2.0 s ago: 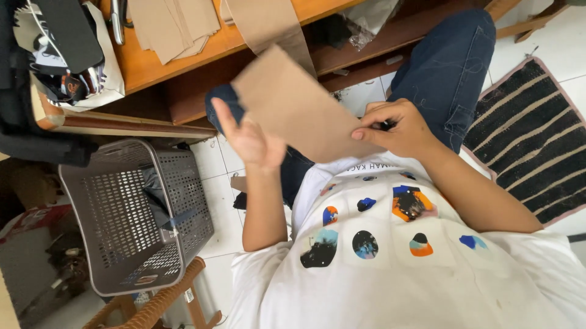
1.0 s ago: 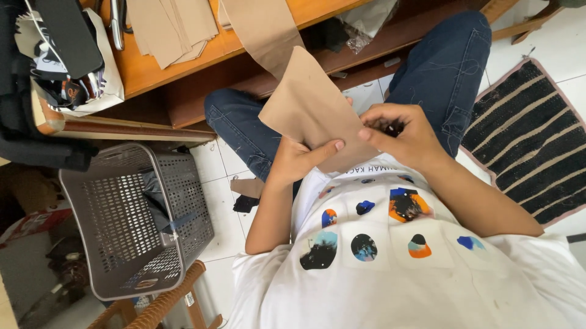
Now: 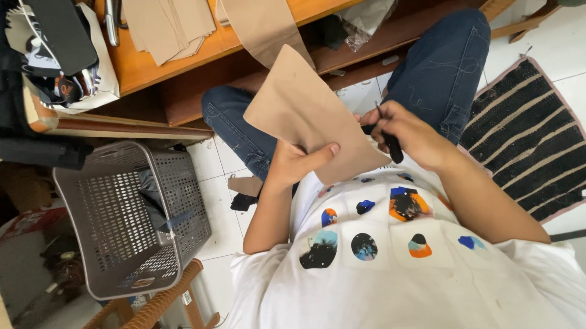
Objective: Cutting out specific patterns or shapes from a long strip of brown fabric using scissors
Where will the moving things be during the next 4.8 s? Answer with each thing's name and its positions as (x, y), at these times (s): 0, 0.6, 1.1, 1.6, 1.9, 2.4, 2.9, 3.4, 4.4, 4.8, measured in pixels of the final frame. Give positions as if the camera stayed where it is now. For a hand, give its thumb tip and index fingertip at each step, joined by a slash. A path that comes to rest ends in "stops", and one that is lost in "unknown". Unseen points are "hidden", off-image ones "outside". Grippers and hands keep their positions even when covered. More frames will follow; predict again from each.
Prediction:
long brown fabric strip: (307, 114) (302, 119) (307, 122) (307, 121) (308, 121) (308, 120) (308, 119) (311, 118) (322, 119) (334, 101)
black thread snips: (388, 137) (386, 143) (378, 150) (377, 150) (377, 151) (378, 151) (378, 152) (378, 151) (413, 135) (515, 105)
left hand: (346, 148)/(343, 118) (337, 147)/(333, 123) (347, 147)/(329, 118) (347, 147)/(325, 114) (348, 146)/(328, 117) (349, 148)/(329, 118) (353, 147)/(333, 118) (360, 146)/(342, 119) (273, 114)/(289, 95) (304, 104)/(336, 85)
right hand: (383, 121)/(373, 122) (388, 130)/(358, 127) (381, 139)/(359, 147) (376, 132)/(363, 160) (372, 133)/(359, 158) (373, 138)/(358, 152) (374, 139)/(358, 146) (373, 133)/(357, 150) (386, 143)/(391, 140) (482, 88)/(494, 43)

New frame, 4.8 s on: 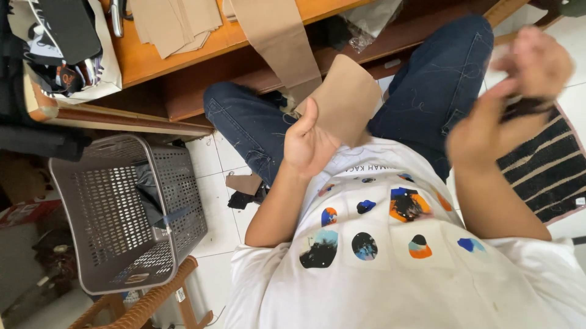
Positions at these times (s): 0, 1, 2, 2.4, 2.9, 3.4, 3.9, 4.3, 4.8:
long brown fabric strip: (341, 99) (283, 79) (304, 86) (325, 92) (332, 84) (329, 84) (316, 114) (320, 92) (361, 111)
black thread snips: (524, 107) (420, 114) (447, 108) (447, 105) (468, 96) (504, 90) (443, 103) (399, 112) (414, 119)
left hand: (310, 100)/(342, 83) (214, 96)/(229, 73) (203, 100)/(217, 71) (276, 99)/(261, 73) (307, 130)/(286, 101) (276, 153)/(225, 110) (301, 174)/(261, 108) (278, 158)/(239, 89) (266, 171)/(288, 155)
right hand: (492, 88)/(506, 45) (384, 115)/(393, 117) (419, 104)/(420, 115) (422, 98)/(421, 108) (443, 88)/(442, 93) (479, 79)/(480, 82) (419, 114)/(396, 74) (378, 99)/(373, 97) (397, 100)/(393, 107)

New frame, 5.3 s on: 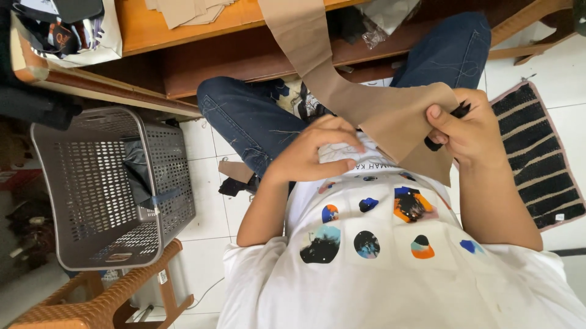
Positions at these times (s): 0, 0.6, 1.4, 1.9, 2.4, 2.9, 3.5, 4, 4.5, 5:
long brown fabric strip: (389, 114) (393, 118) (395, 120) (398, 123) (399, 128) (398, 127) (400, 117) (393, 109) (382, 125) (334, 96)
black thread snips: (448, 125) (445, 131) (447, 131) (449, 133) (450, 132) (451, 132) (454, 129) (445, 128) (434, 121) (432, 130)
left hand: (356, 161)/(359, 148) (356, 135)/(364, 113) (359, 136)/(363, 119) (361, 140)/(363, 105) (362, 136)/(363, 106) (360, 138)/(361, 109) (357, 149)/(358, 99) (373, 179)/(394, 159) (371, 129)/(377, 116) (242, 96)/(304, 48)
right hand: (431, 107)/(425, 112) (426, 119)/(427, 128) (426, 116)/(424, 124) (428, 121)/(426, 127) (426, 125)/(415, 122) (427, 121)/(422, 127) (436, 114)/(429, 114) (429, 107)/(421, 114) (404, 115)/(401, 91) (400, 136)/(396, 136)

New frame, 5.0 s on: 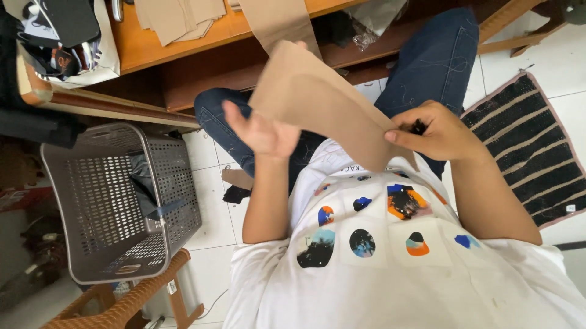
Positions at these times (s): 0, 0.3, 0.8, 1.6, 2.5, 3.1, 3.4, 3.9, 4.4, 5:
long brown fabric strip: (319, 101) (341, 115) (330, 115) (340, 121) (336, 125) (329, 113) (330, 116) (333, 120) (325, 118) (326, 119)
black thread snips: (418, 128) (420, 120) (421, 130) (435, 130) (443, 120) (428, 134) (440, 124) (427, 132) (449, 109) (432, 122)
left hand: (229, 105)/(286, 57) (309, 103)/(326, 75) (237, 119)/(294, 71) (330, 116)/(346, 91) (320, 125)/(339, 93) (348, 150)/(349, 103) (347, 148)/(350, 121) (351, 154)/(354, 125) (345, 154)/(348, 121) (348, 160)/(350, 120)
right hand: (387, 135)/(384, 135) (389, 122)/(382, 124) (387, 139)/(389, 141) (400, 131)/(393, 133) (407, 113)/(405, 122) (389, 129)/(386, 136) (405, 119)/(401, 125) (396, 125)/(389, 119) (419, 95)/(411, 109) (401, 110)/(398, 116)

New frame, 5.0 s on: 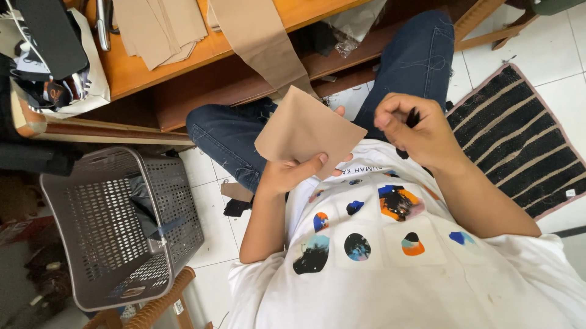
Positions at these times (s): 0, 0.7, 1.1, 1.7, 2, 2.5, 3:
long brown fabric strip: (308, 130) (325, 140) (331, 147) (336, 150) (308, 137) (305, 141) (311, 144)
black thread snips: (409, 124) (402, 123) (428, 100) (401, 138) (401, 146) (413, 128) (402, 125)
left hand: (333, 167)/(331, 128) (340, 173)/(338, 128) (346, 177)/(345, 128) (348, 202)/(352, 128) (336, 174)/(336, 115) (329, 154)/(328, 118) (335, 158)/(341, 126)
right hand: (378, 115)/(376, 121) (365, 118)/(364, 122) (395, 85)/(391, 87) (359, 148)/(361, 147) (363, 155)/(367, 154) (380, 125)/(376, 130) (363, 121)/(363, 129)

